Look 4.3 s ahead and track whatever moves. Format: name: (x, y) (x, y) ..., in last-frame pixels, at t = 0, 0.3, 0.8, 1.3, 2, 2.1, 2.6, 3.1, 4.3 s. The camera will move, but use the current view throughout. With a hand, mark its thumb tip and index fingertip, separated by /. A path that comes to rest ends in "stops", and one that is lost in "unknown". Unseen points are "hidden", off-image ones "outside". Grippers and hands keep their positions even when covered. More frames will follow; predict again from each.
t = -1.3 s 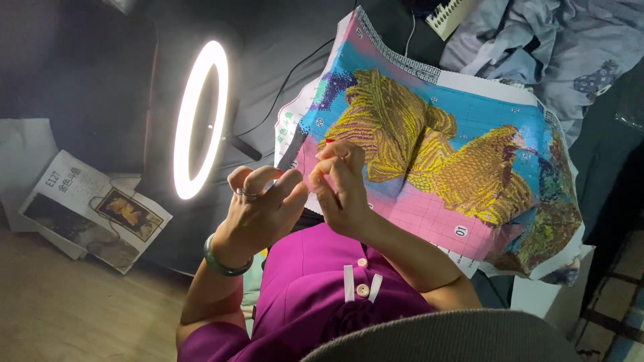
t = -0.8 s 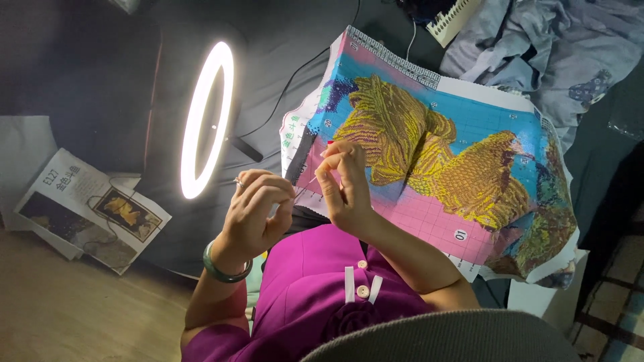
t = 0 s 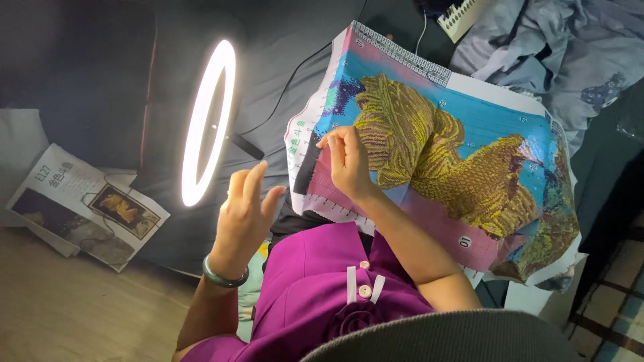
golden fish cross-stitch fabric: (435, 164) (435, 164) (435, 164) (435, 164) (426, 150) (425, 152) (421, 148) stops
needle with dark thread: (325, 138) (328, 153) (334, 173) (346, 139) (331, 190) (323, 195) (338, 154) (335, 132) (320, 148)
left hand: (278, 186)/(265, 168) (285, 180)/(289, 180) (328, 177)/(335, 176) (328, 149)/(333, 147) (318, 171)/(303, 158) (317, 171)/(305, 158) (311, 161)/(305, 146) (313, 144)/(308, 145) (309, 148)/(307, 140)
right hand: (334, 137)/(329, 147) (338, 153)/(333, 160) (341, 180)/(335, 179) (357, 130)/(350, 141) (339, 168)/(337, 174) (327, 174)/(326, 179) (346, 143)/(340, 147) (346, 128)/(339, 131) (327, 151)/(326, 150)

